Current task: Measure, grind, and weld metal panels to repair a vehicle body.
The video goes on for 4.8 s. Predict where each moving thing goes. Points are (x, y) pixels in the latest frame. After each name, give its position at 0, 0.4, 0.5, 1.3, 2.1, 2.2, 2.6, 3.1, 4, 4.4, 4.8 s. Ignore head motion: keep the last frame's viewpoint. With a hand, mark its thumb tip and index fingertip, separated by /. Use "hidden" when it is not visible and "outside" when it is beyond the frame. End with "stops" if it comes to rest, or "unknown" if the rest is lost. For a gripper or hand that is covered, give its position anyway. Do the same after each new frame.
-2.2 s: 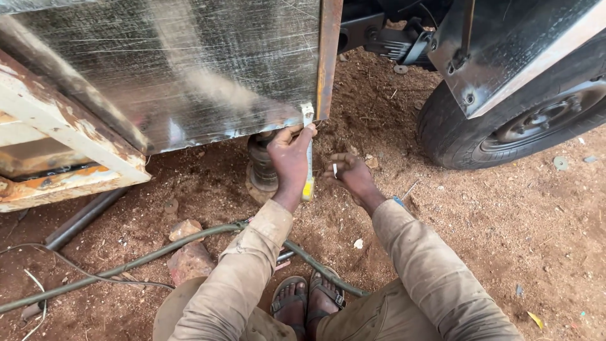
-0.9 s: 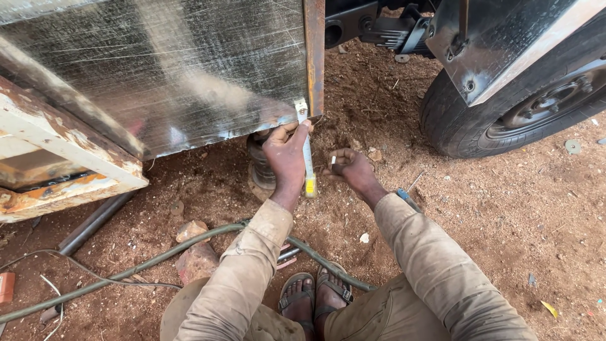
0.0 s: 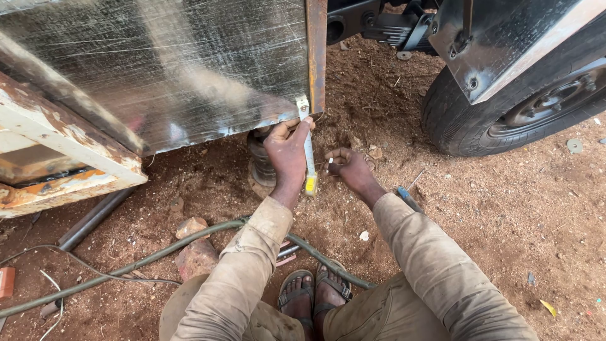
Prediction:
yellow tape measure: (309, 155) (309, 156) (309, 157) (309, 156) (311, 147) (317, 148) (309, 147) (337, 176) (350, 212) (356, 208) (336, 200)
left hand: (308, 122)/(306, 119) (307, 123)/(306, 120) (307, 123)/(306, 120) (307, 123)/(305, 119) (315, 118)/(314, 113) (318, 116)/(319, 111) (308, 157)/(307, 156) (325, 187)/(317, 168) (325, 219)/(311, 196) (328, 223)/(311, 199) (341, 220)/(326, 202)
right hand: (329, 166)/(327, 158) (328, 167)/(325, 160) (328, 168)/(325, 161) (328, 168)/(324, 163) (323, 171)/(320, 162) (318, 186)/(317, 165) (322, 201)/(320, 195) (349, 174)/(346, 183) (346, 206)/(349, 204) (347, 196)/(354, 197) (346, 183)/(334, 186)

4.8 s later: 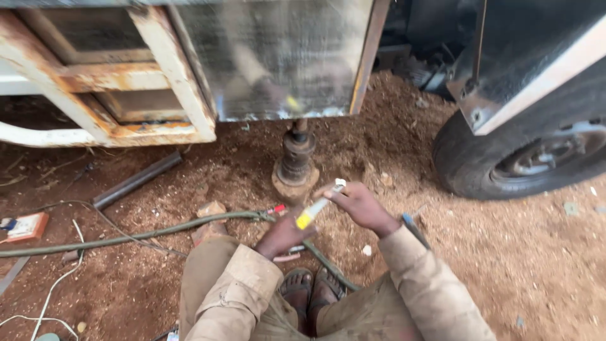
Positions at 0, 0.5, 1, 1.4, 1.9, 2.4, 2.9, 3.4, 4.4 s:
yellow tape measure: (315, 208) (311, 207) (235, 133) (249, 144) (163, 136) (161, 133) (166, 129) (164, 126) (167, 113)
left hand: (318, 229)/(309, 215) (306, 211)/(312, 212) (231, 147)/(240, 148) (243, 153)/(248, 153) (175, 130)/(170, 129) (170, 121)/(164, 120) (173, 122)/(166, 120) (173, 115)/(166, 112) (181, 109)/(177, 96)
right hand: (325, 196)/(315, 197) (320, 203)/(315, 202) (289, 205)/(288, 205) (252, 127)/(251, 125) (311, 110)/(305, 109) (300, 108)/(295, 116) (277, 152)/(279, 149) (262, 211)/(264, 205) (265, 203)/(259, 196)

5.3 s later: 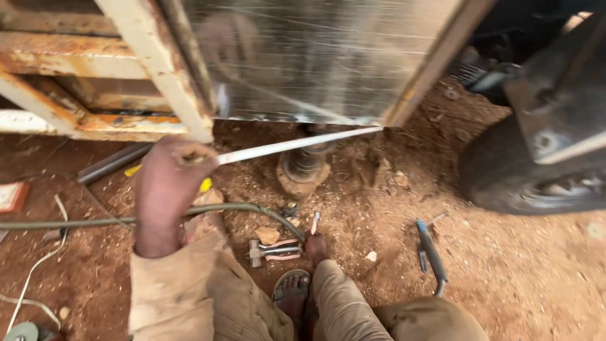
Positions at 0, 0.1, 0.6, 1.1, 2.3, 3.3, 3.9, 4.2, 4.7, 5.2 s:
yellow tape measure: (197, 175) (193, 181) (175, 158) (169, 136) (186, 135) (184, 139) stops
red marker pen: (314, 224) (314, 221) (326, 216) (353, 212) (349, 131) (355, 132) (228, 134) (227, 133) (234, 135) (232, 136)
left hand: (213, 162)/(209, 156) (207, 172)/(203, 166) (193, 150)/(188, 148) (187, 122)/(183, 118) (201, 127)/(194, 120) (199, 127)/(190, 121) (196, 125)/(186, 119) stops
right hand: (307, 231)/(305, 239) (306, 229)/(305, 234) (320, 223)/(316, 226) (350, 220)/(350, 218) (348, 121)/(363, 112) (354, 122)/(372, 110) (227, 124)/(234, 117) (230, 123)/(236, 117) (235, 124)/(245, 118) (234, 126)/(241, 118)

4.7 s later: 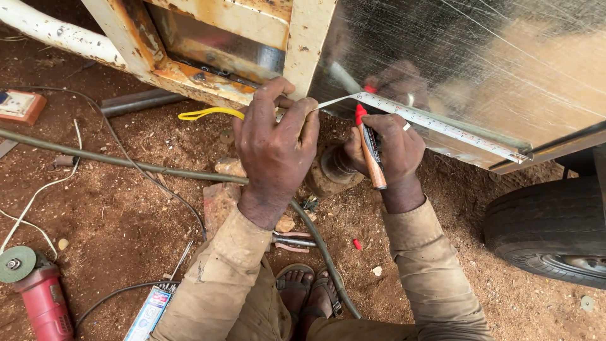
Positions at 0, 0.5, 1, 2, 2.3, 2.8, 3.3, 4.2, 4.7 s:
yellow tape measure: (298, 131) (301, 130) (303, 128) (302, 129) (302, 128) (302, 129) (303, 130) (260, 142) (244, 55)
red marker pen: (370, 147) (368, 147) (367, 149) (365, 147) (366, 147) (367, 147) (379, 173) (462, 176) (520, 185)
left hand: (314, 114)/(310, 103) (315, 114)/(311, 103) (313, 112)/(307, 105) (312, 115)/(306, 108) (312, 114)/(308, 108) (313, 115)/(308, 107) (315, 116)/(310, 108) (263, 116)/(257, 113) (269, 32)/(262, 26)
right hand: (352, 122)/(369, 120) (350, 124)/(366, 119) (349, 128)/(361, 122) (349, 126)/(362, 119) (351, 125)/(365, 118) (351, 126)/(365, 119) (362, 151)/(371, 148) (444, 152)/(474, 144) (508, 154)/(535, 153)

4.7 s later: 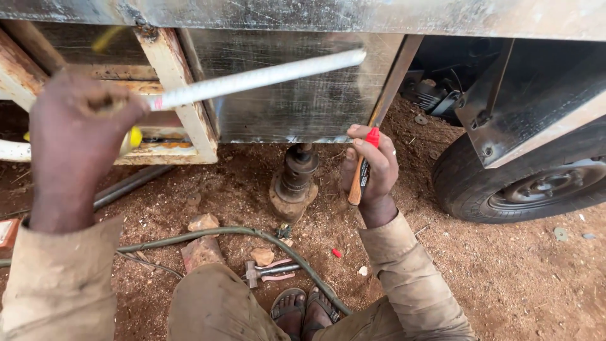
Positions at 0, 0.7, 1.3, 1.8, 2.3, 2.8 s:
yellow tape measure: (128, 133) (162, 79) (188, 81) (190, 83) stops
red marker pen: (363, 168) (358, 166) (276, 98) (264, 84) (264, 82) (287, 137)
left hand: (142, 112)/(136, 109) (178, 71)/(177, 60) (191, 59)/(182, 60) (199, 67)/(186, 64) stops
right hand: (348, 147)/(359, 141) (342, 151)/(352, 137) (259, 86)/(263, 68) (247, 73)/(251, 58) (248, 72)/(250, 57) (267, 122)/(270, 113)

